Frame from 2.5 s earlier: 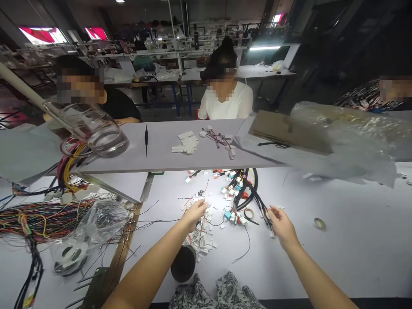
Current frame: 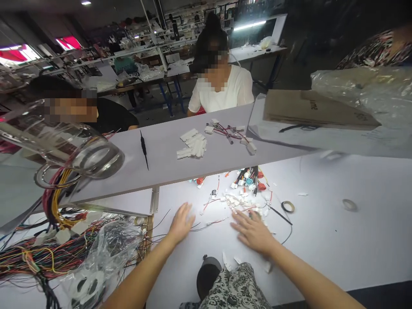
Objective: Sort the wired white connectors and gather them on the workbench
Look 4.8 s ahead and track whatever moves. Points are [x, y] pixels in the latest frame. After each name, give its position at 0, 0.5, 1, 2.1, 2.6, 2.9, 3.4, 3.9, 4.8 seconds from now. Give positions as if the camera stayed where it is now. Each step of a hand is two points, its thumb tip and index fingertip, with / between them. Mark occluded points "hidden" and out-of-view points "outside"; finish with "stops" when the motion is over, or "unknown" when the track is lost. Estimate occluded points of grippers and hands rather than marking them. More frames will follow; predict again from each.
pile of wired white connectors: [246, 208] [283, 221] [283, 221] [285, 212] [292, 197] [330, 204] [336, 205] [354, 192] [354, 192]
black tape roll: [288, 207] [288, 207] [288, 207] [288, 207] [288, 207] [354, 167] [344, 170] [340, 164] [336, 156]
thin dark tape roll: [255, 215] [309, 200] stops
loose thin black wires: [161, 228] [165, 225] [166, 220] [173, 222] [173, 222] [173, 222] [173, 222] [173, 222] hidden
left hand: [193, 216]/[191, 206] [157, 237]/[161, 234] [165, 235]/[165, 227] [238, 197]/[228, 185] [277, 212]/[265, 198] [324, 212]/[315, 196] [333, 202]/[326, 189] [317, 203]/[306, 187] [362, 227]/[360, 199]
right hand: [240, 237]/[231, 225] [228, 282]/[213, 268] [234, 223]/[225, 214] [286, 254]/[274, 240] [323, 218]/[314, 206] [343, 228]/[337, 213] [329, 227]/[322, 218] [372, 229]/[377, 214] outside

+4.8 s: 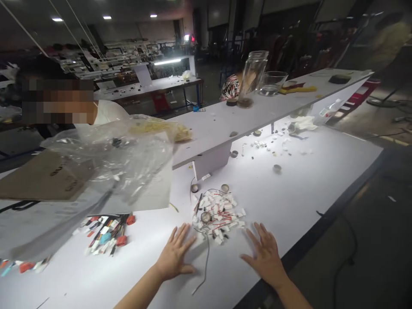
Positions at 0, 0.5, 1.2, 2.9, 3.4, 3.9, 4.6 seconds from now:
pile of wired white connectors: [217, 214] [248, 194] [249, 187] [293, 138] hidden hidden hidden
black tape roll: [195, 188] [195, 188] [223, 186] hidden hidden hidden hidden
thin dark tape roll: [206, 217] [236, 193] [245, 184] hidden hidden hidden hidden
left hand: [195, 270]/[198, 235] [254, 213]/[249, 192] [229, 200]/[220, 183] [233, 178]/[219, 174] unknown
right hand: [244, 251]/[248, 229] [255, 220]/[259, 203] [271, 218]/[278, 201] [285, 146]/[288, 139] [289, 158]/[288, 146] [282, 154]/[286, 144] [295, 143]/[301, 138]

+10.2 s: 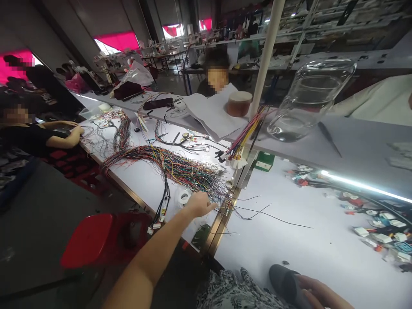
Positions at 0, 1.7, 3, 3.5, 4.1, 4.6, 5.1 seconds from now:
clear plastic bag with white reel: [192, 201] [187, 215] [182, 209] [175, 200] stops
loose thin black wires: [248, 212] [207, 199] hidden hidden hidden hidden hidden
left hand: [215, 208]/[211, 208] [206, 187]/[206, 192] [189, 205]/[186, 197] [208, 203]/[217, 195] [199, 194]/[206, 194] [191, 206]/[198, 208] [224, 215]/[229, 212]

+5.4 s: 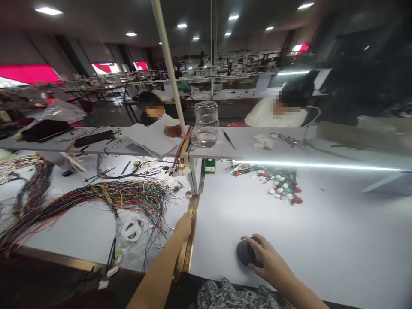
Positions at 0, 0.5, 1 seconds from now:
black cup: [249, 251] [256, 172] hidden
left hand: [191, 221]/[194, 220] [205, 254]/[205, 250] [199, 284]/[200, 279]
right hand: [255, 265]/[247, 238] [260, 182]/[259, 155] unknown

